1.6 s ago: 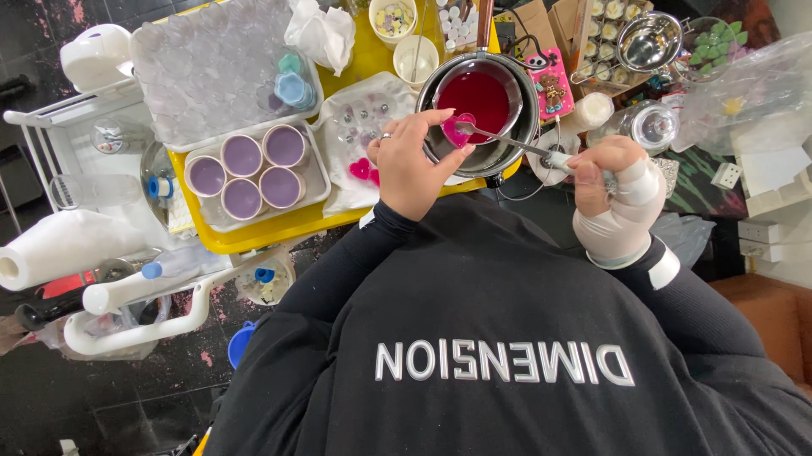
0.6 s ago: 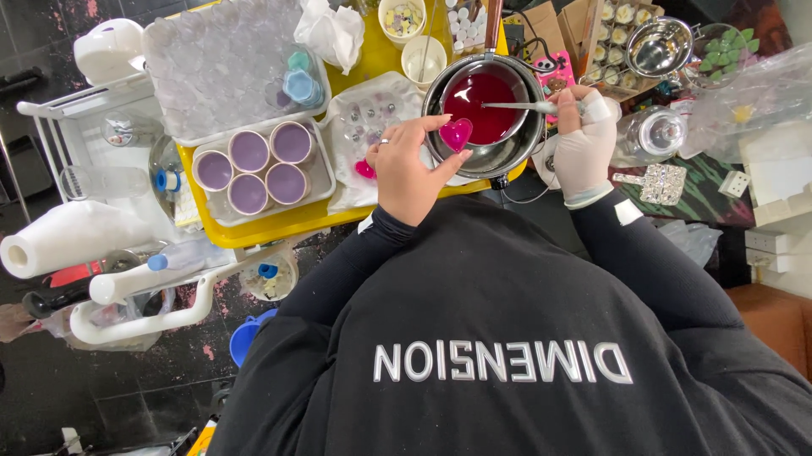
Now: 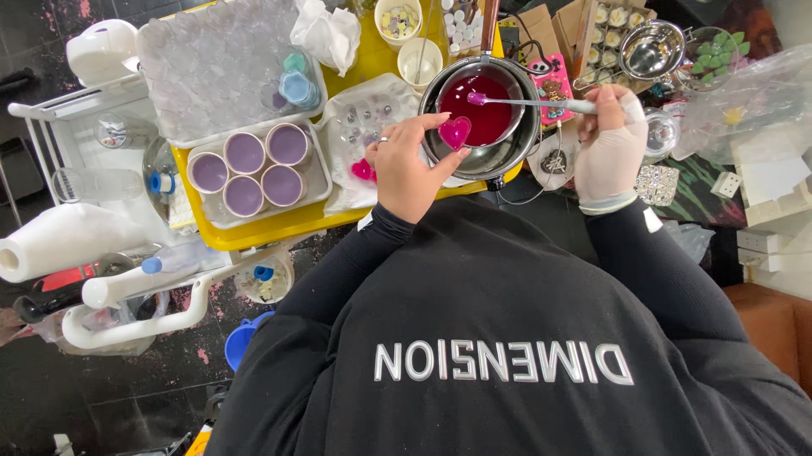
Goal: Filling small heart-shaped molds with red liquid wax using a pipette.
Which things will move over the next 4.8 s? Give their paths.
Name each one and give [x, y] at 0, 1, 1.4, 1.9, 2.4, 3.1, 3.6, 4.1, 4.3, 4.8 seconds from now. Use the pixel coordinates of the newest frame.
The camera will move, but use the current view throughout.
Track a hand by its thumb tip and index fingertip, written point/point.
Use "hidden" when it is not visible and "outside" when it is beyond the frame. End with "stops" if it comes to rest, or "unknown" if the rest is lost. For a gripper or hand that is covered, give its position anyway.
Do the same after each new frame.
long metal spoon with pale handle: [548, 104] [537, 143] [558, 122] [528, 116] [535, 113] [550, 128] [538, 147] [565, 114] [544, 119] [523, 119]
right hand: [610, 91]/[601, 95] [589, 153]/[587, 158] [637, 119]/[623, 126] [554, 108]/[555, 116] [595, 100]/[581, 105] [622, 120]/[608, 126] [580, 164]/[584, 167] [638, 110]/[624, 115] [572, 117]/[576, 119] [569, 103]/[557, 111]

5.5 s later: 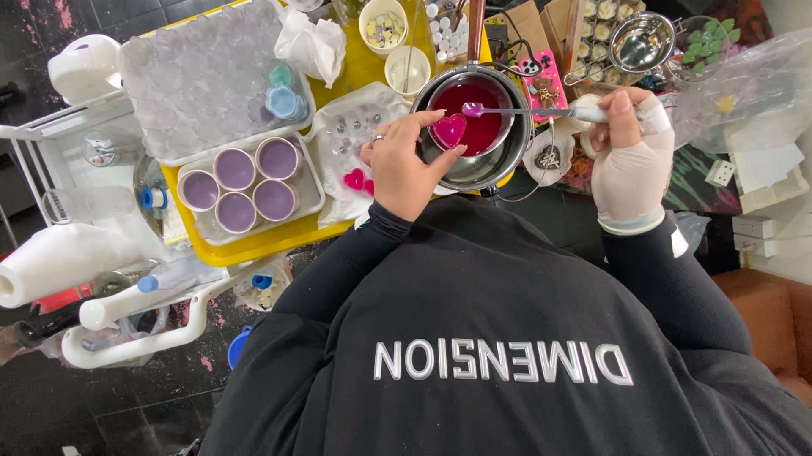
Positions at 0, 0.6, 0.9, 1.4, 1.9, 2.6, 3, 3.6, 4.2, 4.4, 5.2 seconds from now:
long metal spoon with pale handle: [549, 111] [534, 136] [526, 141] [534, 109] [521, 110] [547, 119] [534, 131] [535, 129] [509, 116] [506, 118] [537, 123]
right hand: [625, 99]/[611, 106] [582, 140]/[581, 151] [567, 154]/[570, 158] [567, 101]/[569, 103] [571, 92]/[559, 101] [626, 108]/[613, 114] [599, 129]/[591, 132] [604, 127]/[592, 136] [540, 107]/[536, 106] [549, 103]/[537, 108] [611, 115]/[598, 119]

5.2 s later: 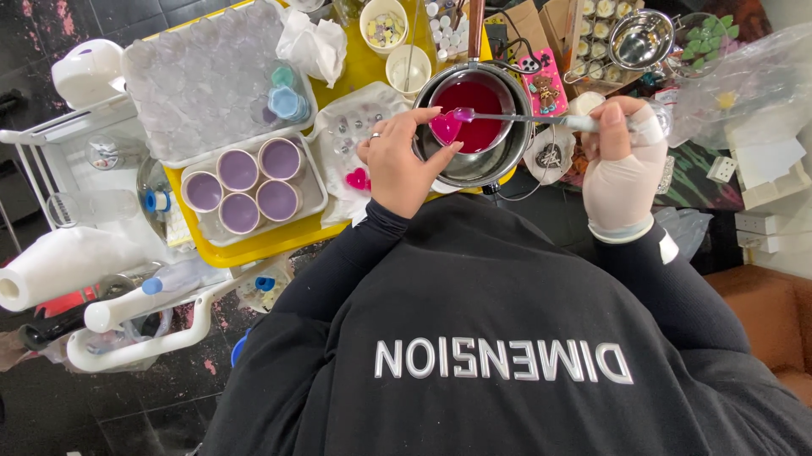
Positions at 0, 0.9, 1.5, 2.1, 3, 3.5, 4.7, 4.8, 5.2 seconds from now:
long metal spoon with pale handle: [539, 119] [553, 119] [522, 109] [528, 99] [532, 124] [543, 121] [531, 99] [539, 97] [538, 113]
right hand: [614, 110]/[601, 115] [624, 119]/[611, 129] [555, 97]/[550, 99] [586, 82]/[576, 89] [586, 120]/[580, 129] [607, 124]/[600, 135] [592, 83]/[581, 91] [605, 82]/[593, 89] [615, 98]/[601, 105]

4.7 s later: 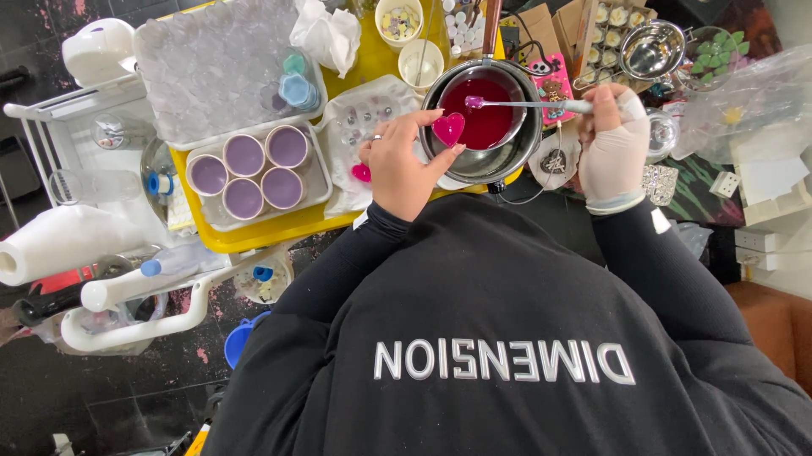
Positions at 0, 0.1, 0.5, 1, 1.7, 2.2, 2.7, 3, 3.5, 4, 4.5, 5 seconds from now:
long metal spoon with pale handle: [544, 104] [553, 101] [552, 118] [539, 143] [535, 109] [514, 103] [549, 106] [555, 112] [540, 131] [533, 142] [554, 102] [514, 100]
right hand: [607, 90]/[595, 98] [621, 89]/[608, 96] [631, 106]/[616, 112] [579, 155]/[583, 161] [573, 100]/[570, 99] [561, 84]/[549, 94] [616, 94]/[606, 97] [637, 102]/[622, 107] [601, 130]/[593, 139] [579, 155]/[579, 158] [610, 94]/[600, 101] [552, 85]/[543, 90]

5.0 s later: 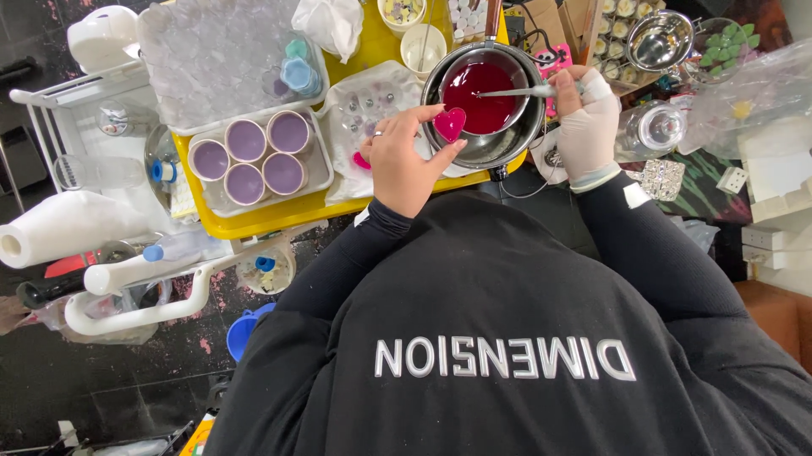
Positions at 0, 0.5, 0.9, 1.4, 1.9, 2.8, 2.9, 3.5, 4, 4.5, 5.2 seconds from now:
small heart-shaped mold with pink wax: [449, 123] [455, 120] [468, 115] [469, 116] [466, 119] [455, 112] stops
long metal spoon with pale handle: [523, 91] [545, 93] [565, 98] [559, 119] [551, 131] [531, 104] [528, 104] [561, 98] [553, 115] [542, 135] [567, 104]
left hand: [461, 145]/[438, 111] [466, 143]/[444, 108] [478, 138]/[457, 100] [481, 138]/[461, 100] [479, 140]/[458, 101] [468, 135]/[445, 100] [465, 137]/[442, 101] [464, 138]/[439, 104] [473, 138]/[451, 100] [472, 140]/[450, 103] [468, 140]/[445, 106]
right hand: [562, 76]/[552, 82] [607, 81]/[594, 87] [646, 89]/[629, 97] [630, 119]/[620, 121] [596, 143]/[598, 148] [564, 94]/[562, 97] [570, 89]/[558, 97] [630, 87]/[618, 92] [631, 110]/[616, 120] [588, 157]/[594, 156] [621, 95]/[610, 102]

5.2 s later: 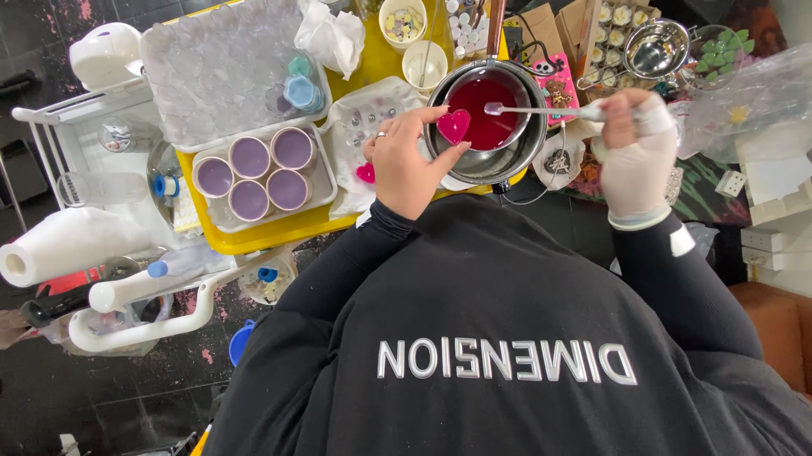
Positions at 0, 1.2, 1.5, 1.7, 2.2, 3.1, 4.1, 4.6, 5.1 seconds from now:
small heart-shaped mold with pink wax: [453, 124] [457, 121] [462, 122] [462, 124] [460, 126] [411, 153] [348, 161] [321, 168] [295, 189]
long metal spoon with pale handle: [563, 110] [571, 105] [557, 116] [551, 119] [544, 139] [520, 101] [560, 87] hidden hidden
crumpled white tissue: [331, 37] [331, 37] [331, 37] [331, 37] [331, 37] [331, 37] [331, 37] [331, 37] [321, 17]
left hand: [466, 147]/[442, 113] [469, 144]/[445, 109] [473, 146]/[452, 108] [473, 148]/[451, 111] [471, 147]/[448, 112] [420, 178]/[404, 140] [363, 181]/[336, 147] [338, 187]/[311, 156] [315, 203]/[285, 177]
right hand: [616, 101]/[605, 108] [655, 94]/[638, 104] [638, 105]/[620, 119] [629, 111]/[616, 115] [584, 161]/[591, 160] [547, 87]/[550, 83] [620, 69]/[657, 50] [372, 95]/[355, 71] [322, 26]/outside

